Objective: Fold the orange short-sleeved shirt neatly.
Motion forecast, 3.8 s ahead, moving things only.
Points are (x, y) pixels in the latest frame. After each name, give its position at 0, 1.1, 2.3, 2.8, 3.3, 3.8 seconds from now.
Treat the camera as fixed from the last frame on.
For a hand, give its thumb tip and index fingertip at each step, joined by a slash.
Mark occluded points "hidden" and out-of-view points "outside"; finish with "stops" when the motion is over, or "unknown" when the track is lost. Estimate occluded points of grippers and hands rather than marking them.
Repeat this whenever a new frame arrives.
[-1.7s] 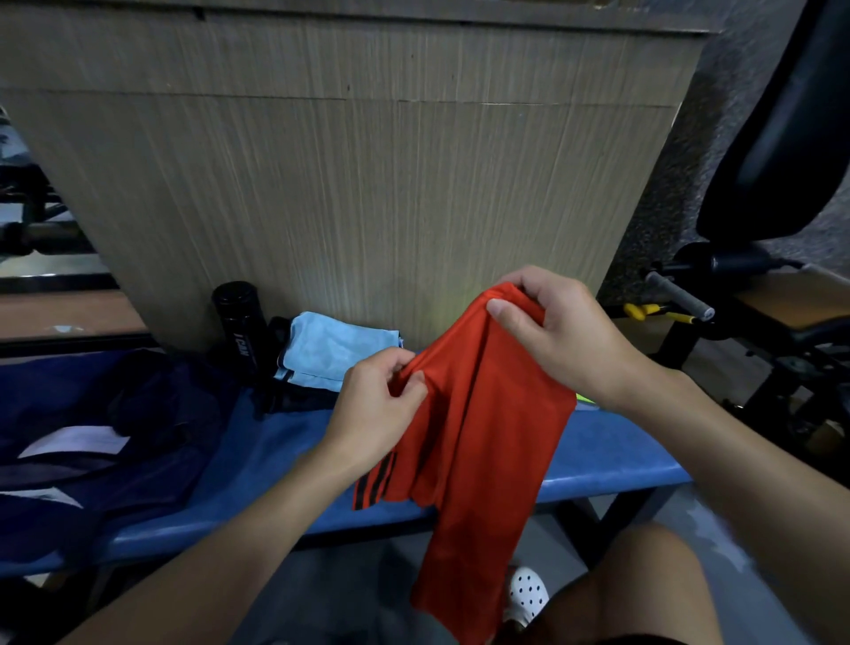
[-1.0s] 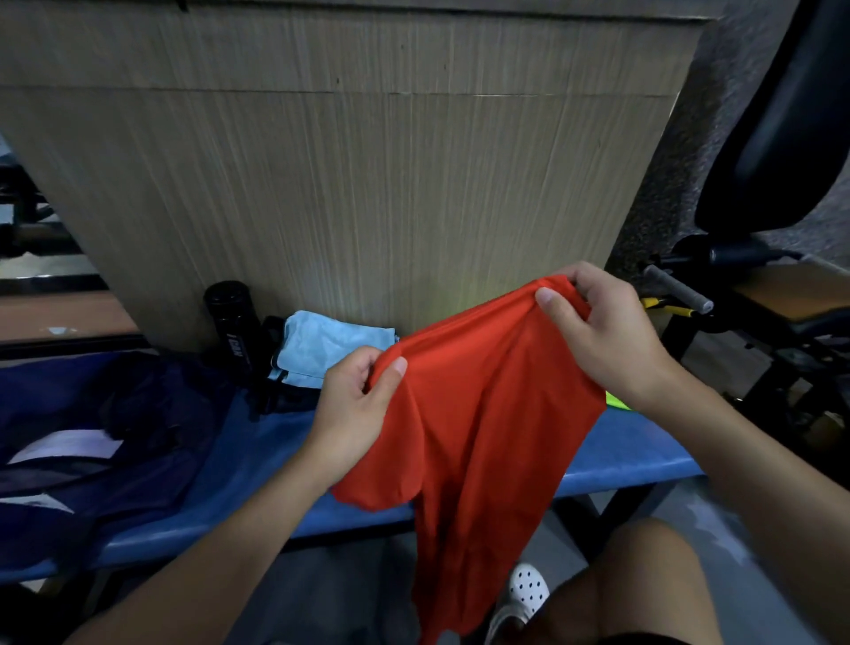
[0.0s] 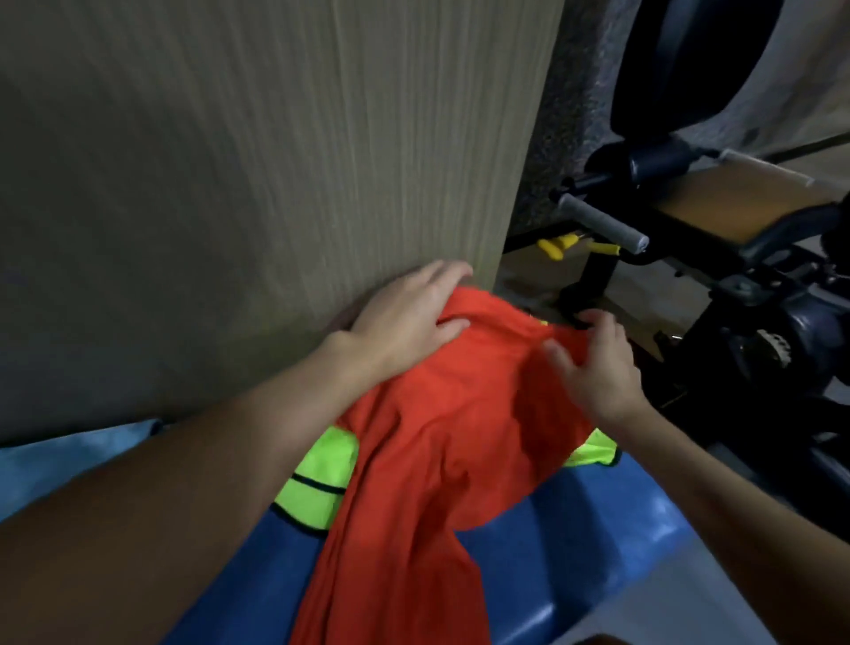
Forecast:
orange short-sleeved shirt: (432, 459) (422, 541) (307, 631) outside outside outside
left hand: (464, 328)/(464, 286) outside outside outside outside outside
right hand: (549, 339)/(579, 322) outside outside outside outside outside

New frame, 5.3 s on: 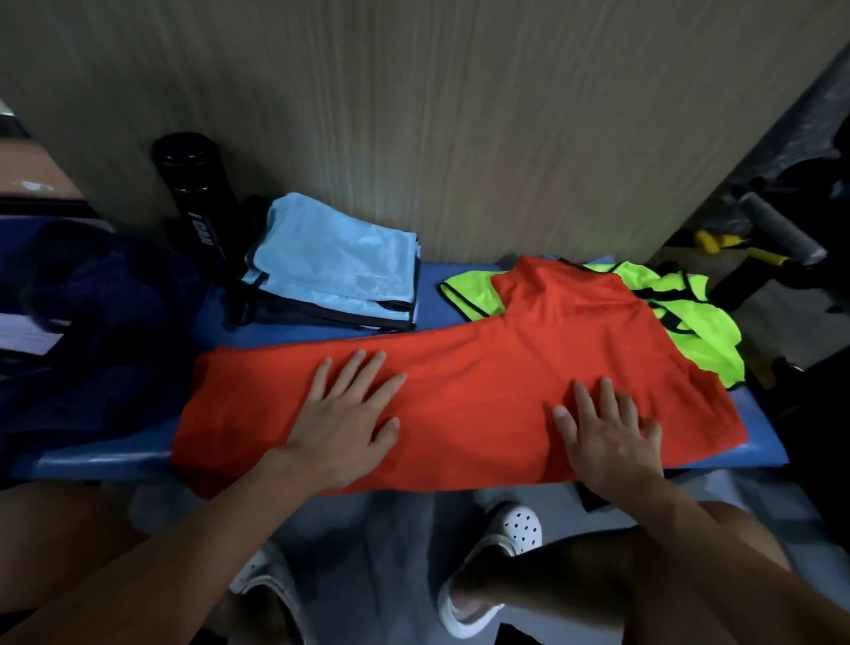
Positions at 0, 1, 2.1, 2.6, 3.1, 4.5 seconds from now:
orange short-sleeved shirt: (478, 396) (522, 406) (533, 377) (547, 376) (533, 418) (562, 412)
left hand: (394, 418)/(402, 371) (539, 288)/(525, 273) (553, 284)/(541, 279) (563, 289)/(558, 275) (567, 368)/(587, 342) (664, 370)/(661, 360)
right hand: (559, 408)/(580, 379) (616, 296)/(624, 288) (583, 265)/(576, 263) (631, 266)/(630, 261) (668, 362)/(653, 356) (717, 439)/(727, 447)

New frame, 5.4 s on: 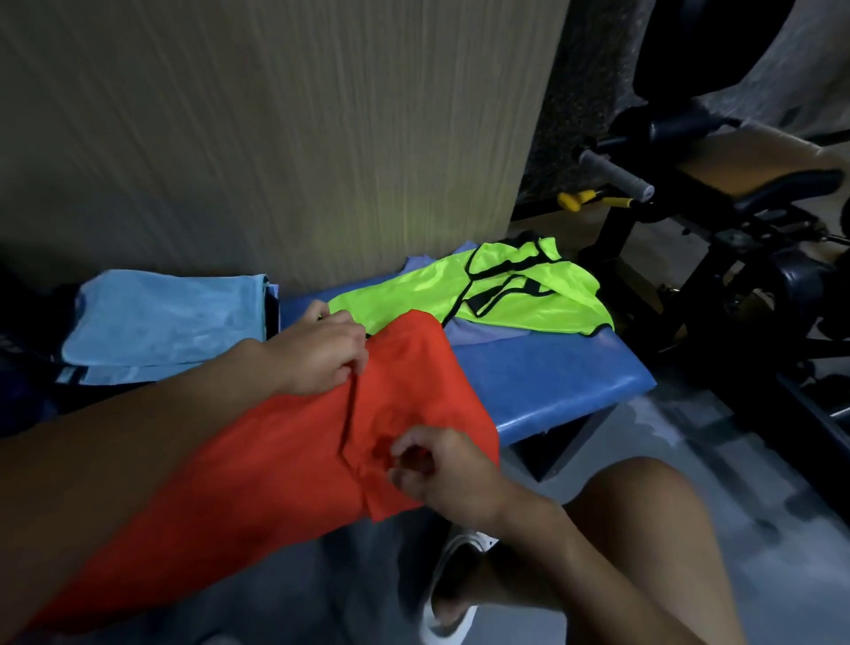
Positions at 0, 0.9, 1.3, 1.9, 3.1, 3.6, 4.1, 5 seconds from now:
orange short-sleeved shirt: (292, 459) (324, 428) (396, 373) (390, 380) (387, 368) (377, 376) (380, 368) (381, 361)
left hand: (350, 370)/(360, 371) (412, 310)/(414, 302) (398, 246)/(397, 232) (381, 318)/(381, 319) (313, 431)/(329, 400) (307, 465)/(320, 447) (306, 463)/(320, 414) (277, 429)/(276, 415)
right hand: (390, 475)/(388, 460) (460, 385)/(473, 378) (479, 273)/(488, 262) (453, 348)/(470, 326) (402, 418)/(412, 395) (375, 515)/(384, 451) (377, 489)/(386, 423) (425, 412)/(433, 425)

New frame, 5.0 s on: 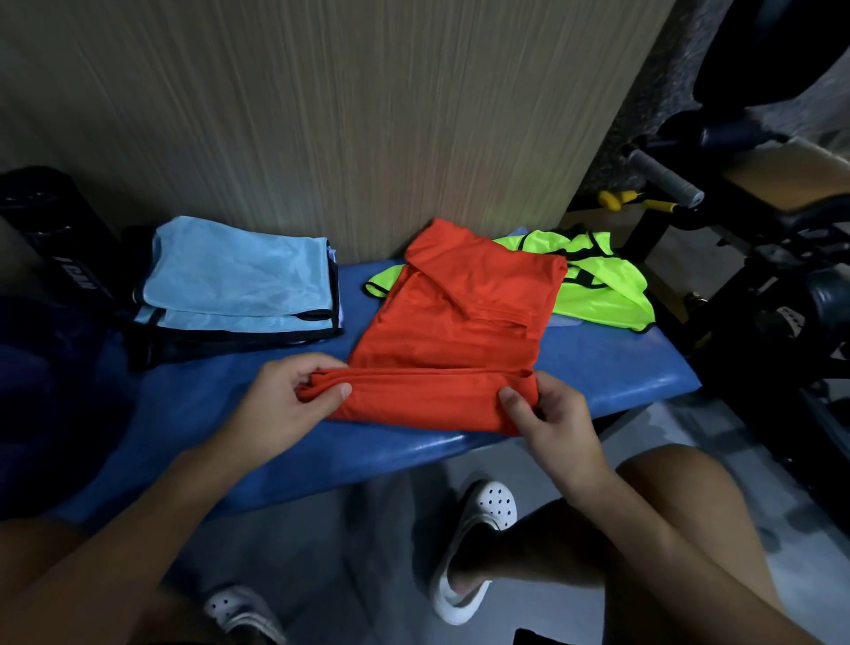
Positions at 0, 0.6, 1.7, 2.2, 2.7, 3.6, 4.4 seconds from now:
orange short-sleeved shirt: (458, 332) (461, 348) (469, 338) (470, 326) (474, 384) (458, 371) (457, 370)
left hand: (351, 388)/(355, 374) (400, 330)/(401, 310) (373, 399)/(377, 387) (368, 383)/(373, 375) (400, 359)/(398, 368) (428, 312)/(417, 285) (409, 325)/(399, 283)
right hand: (498, 387)/(502, 400) (525, 372)/(528, 383) (495, 467)/(495, 425) (518, 420)/(517, 410) (571, 399)/(563, 395) (525, 351)/(558, 327) (528, 346)/(551, 312)

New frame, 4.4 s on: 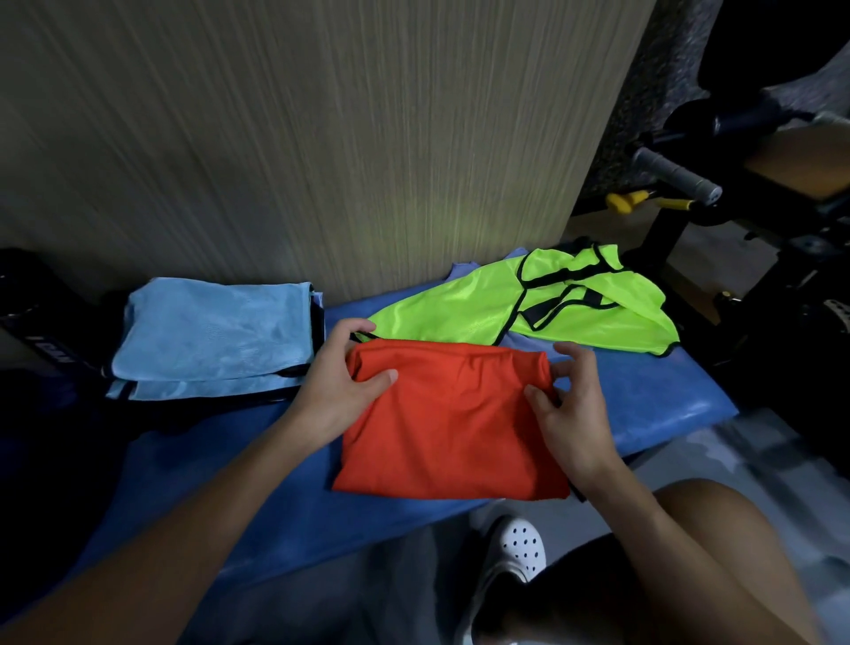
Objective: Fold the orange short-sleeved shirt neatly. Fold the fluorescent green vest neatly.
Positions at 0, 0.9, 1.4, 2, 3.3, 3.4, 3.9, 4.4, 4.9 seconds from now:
orange short-sleeved shirt: (452, 419) (271, 329) (261, 336) (210, 333) stops
fluorescent green vest: (521, 301) (521, 301) (521, 301) (521, 316) (508, 370) (508, 372) (505, 370) (510, 385) (537, 390)
left hand: (394, 374)/(380, 330) (195, 314)/(200, 286) (201, 333)/(207, 293) (432, 379)/(437, 346) (457, 380)/(455, 394) (463, 389)/(455, 386) (436, 368)/(427, 379) (496, 357)/(487, 359) (558, 341)/(542, 331)
right hand: (530, 385)/(552, 346) (282, 297)/(308, 266) (252, 337)/(261, 306) (467, 391)/(470, 360) (531, 374)/(527, 373) (556, 360)/(565, 335) (588, 343)/(586, 347) (561, 372)/(583, 324) (593, 367)/(593, 395)

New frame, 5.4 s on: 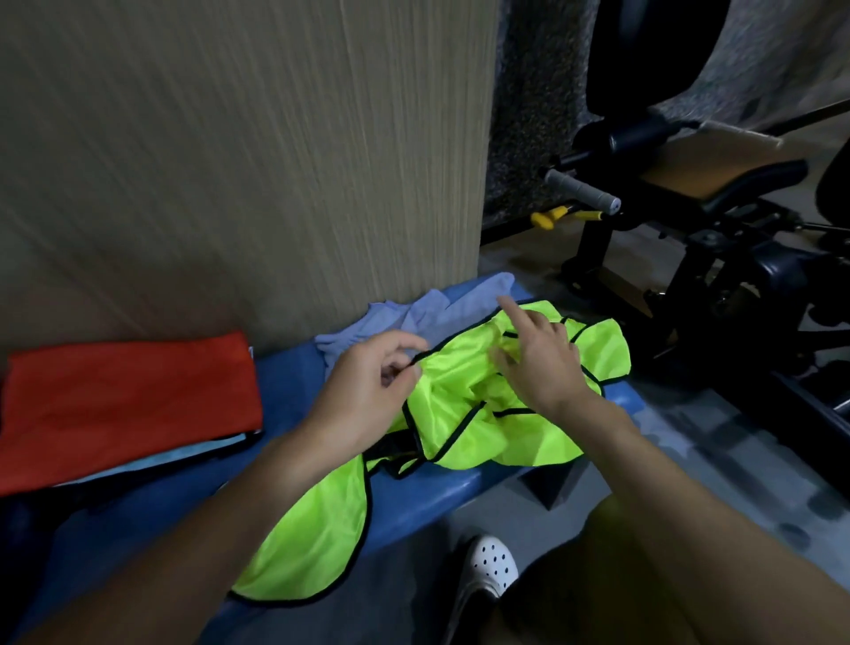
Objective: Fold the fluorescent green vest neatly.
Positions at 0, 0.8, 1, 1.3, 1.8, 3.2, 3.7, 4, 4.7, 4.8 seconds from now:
fluorescent green vest: (452, 412) (474, 453) (470, 445) (470, 437) (381, 578) outside outside outside outside outside
left hand: (417, 370)/(431, 357) (505, 335)/(478, 344) (501, 328)/(486, 343) (468, 284)/(475, 285) (291, 283)/(329, 252) (55, 439)/(36, 460) (220, 492)/(245, 455) (210, 441)/(196, 448) (180, 452)/(114, 454) (189, 450)/(179, 424)
right hand: (494, 347)/(502, 298) (535, 367)/(545, 364) (523, 353)/(545, 376) (553, 338)/(559, 329) (412, 313)/(455, 366) (168, 441)/(125, 397) (317, 398)/(214, 386) (352, 326)/(327, 310) (389, 346)/(378, 319) (378, 342)/(371, 354)

